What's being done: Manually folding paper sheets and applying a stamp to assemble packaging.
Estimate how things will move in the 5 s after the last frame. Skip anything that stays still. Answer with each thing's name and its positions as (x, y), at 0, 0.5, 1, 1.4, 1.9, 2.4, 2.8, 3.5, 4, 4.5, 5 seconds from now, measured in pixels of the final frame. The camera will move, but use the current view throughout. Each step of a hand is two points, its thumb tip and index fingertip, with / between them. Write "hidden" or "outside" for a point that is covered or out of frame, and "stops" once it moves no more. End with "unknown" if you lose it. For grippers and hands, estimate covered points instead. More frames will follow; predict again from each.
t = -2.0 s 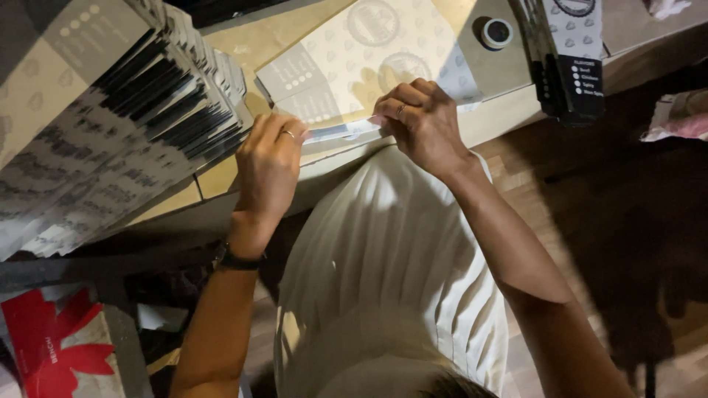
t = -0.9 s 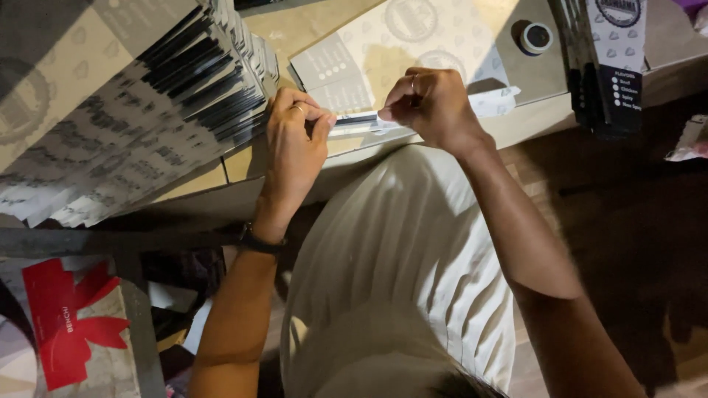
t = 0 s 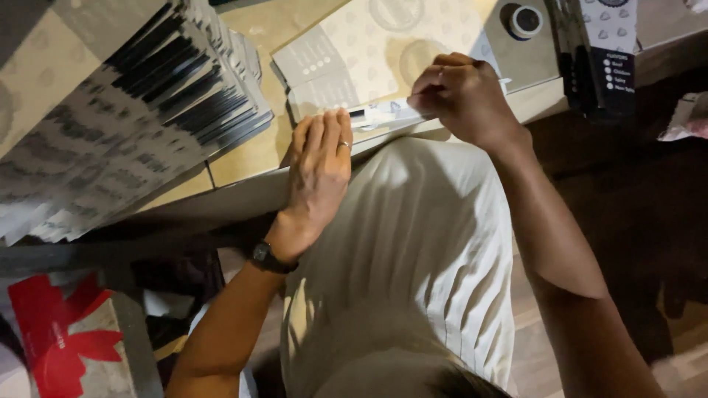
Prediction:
left hand: (333, 128)/(342, 110) (381, 150)/(373, 111) (387, 161)/(389, 104) (384, 167)/(390, 103) (343, 144)/(391, 101) (337, 135)/(390, 98) (339, 129)/(391, 96) (344, 130)/(388, 96) (337, 127)/(386, 95) (345, 129)/(382, 95) (379, 155)/(350, 87)
right hand: (414, 97)/(413, 99) (413, 104)/(410, 100) (442, 96)/(449, 89) (449, 97)/(460, 89) (496, 84)/(493, 74) (510, 58)/(504, 54) (503, 34)/(509, 21) (427, 104)/(418, 83) (420, 109)/(427, 82) (414, 97)/(416, 76) (364, 127)/(349, 78)

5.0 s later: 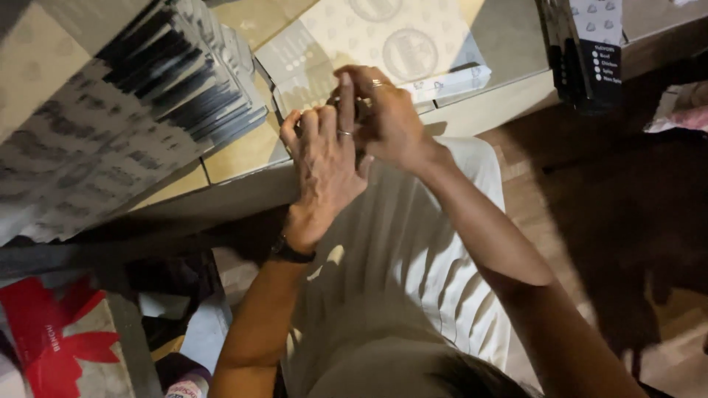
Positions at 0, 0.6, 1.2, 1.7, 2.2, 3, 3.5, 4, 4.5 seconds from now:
printed shawarma wrapper sheet: (371, 46) (368, 49) (366, 49) (363, 51) (353, 55) (348, 50) (344, 61) (357, 51) (360, 47)
left hand: (374, 149)/(344, 81) (379, 112)/(362, 86) (323, 115)/(304, 87) (276, 134)/(260, 112) (289, 123)/(290, 119) (320, 99)/(324, 102) (363, 131)/(340, 103) (369, 122)/(342, 87) (374, 122)/(345, 85)
right hand: (358, 122)/(343, 72) (389, 118)/(387, 104) (389, 112)/(387, 100) (388, 110)/(386, 97) (385, 109)/(381, 96) (374, 90)/(381, 92) (433, 35)/(432, 19) (366, 84)/(368, 86) outside

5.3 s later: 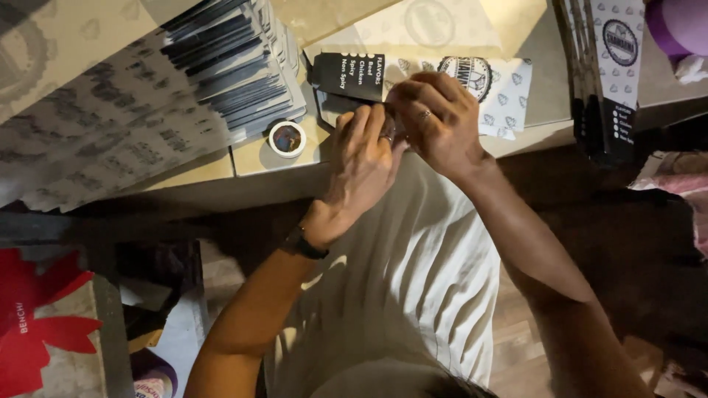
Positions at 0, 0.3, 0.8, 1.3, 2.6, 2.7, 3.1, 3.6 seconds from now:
left hand: (407, 143)/(379, 139) (378, 126)/(384, 121) (358, 102)/(361, 102) (350, 98)/(352, 106) (352, 92)/(362, 94) (353, 93)/(364, 93) (353, 90)/(358, 98) (365, 96)/(365, 99)
right hand: (387, 95)/(391, 98) (380, 103)/(384, 105) (404, 108)/(409, 106) (459, 116)/(459, 115) (465, 115)/(466, 113) (466, 113)/(467, 113) stops

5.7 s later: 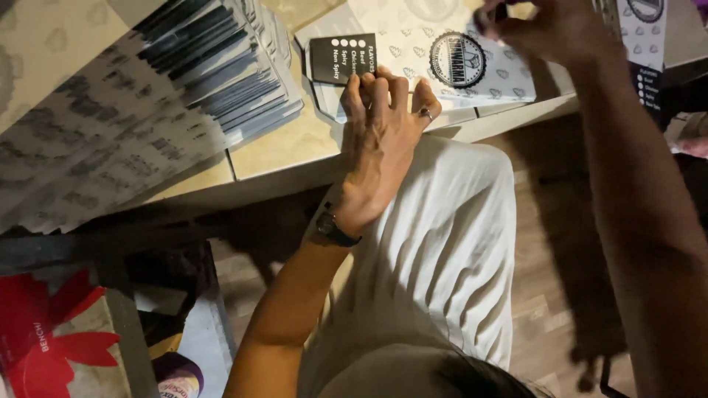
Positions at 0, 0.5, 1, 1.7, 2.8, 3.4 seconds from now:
printed shawarma wrapper sheet: (420, 66) (451, 55) (423, 63) (423, 62) (422, 64) (443, 64)
small round jar with white rim: hidden (321, 49) (513, 24) (496, 36) (430, 30) (336, 56)
left hand: (389, 111)/(418, 82) (361, 172)/(366, 82) (386, 105)/(419, 80) (394, 109)/(450, 75) (394, 103)/(451, 77) (411, 117)/(424, 104)

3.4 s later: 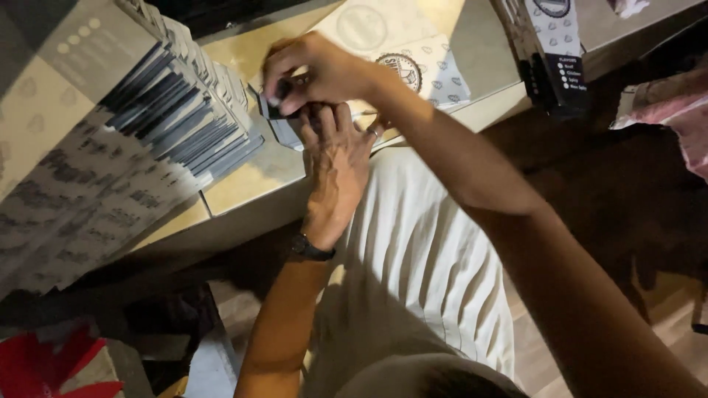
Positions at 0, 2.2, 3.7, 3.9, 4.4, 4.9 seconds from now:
printed shawarma wrapper sheet: (374, 84) hidden (575, 44) stops
small round jar with white rim: (281, 93) (477, 35) stops
printed shawarma wrapper sheet: (365, 29) (365, 29) (367, 85) (369, 84) (366, 81) (367, 77)
left hand: (362, 134)/(372, 120) (355, 135)/(353, 120) (352, 128)/(346, 125) (355, 131)/(348, 122) stops

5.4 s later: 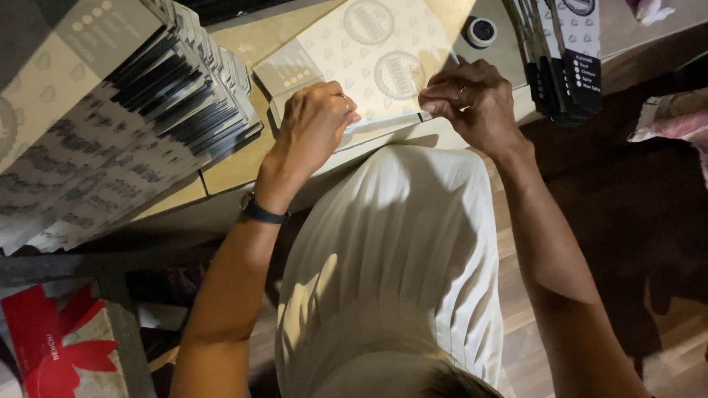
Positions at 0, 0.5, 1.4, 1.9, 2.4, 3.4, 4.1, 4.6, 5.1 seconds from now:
left hand: (354, 122)/(349, 118) (359, 127)/(352, 113) (322, 129)/(323, 121) (320, 128)/(312, 124) (315, 133)/(313, 120) (314, 131)/(313, 119) (316, 131)/(313, 117) (312, 124)/(311, 120) (307, 126)/(302, 124)
right hand: (423, 102)/(423, 95) (425, 96)/(425, 93) (381, 104)/(375, 116) (352, 113)/(355, 116) (352, 115)/(357, 117) (354, 117)/(357, 114) (355, 107)/(360, 114) (351, 111)/(356, 114) (354, 105)/(358, 113)

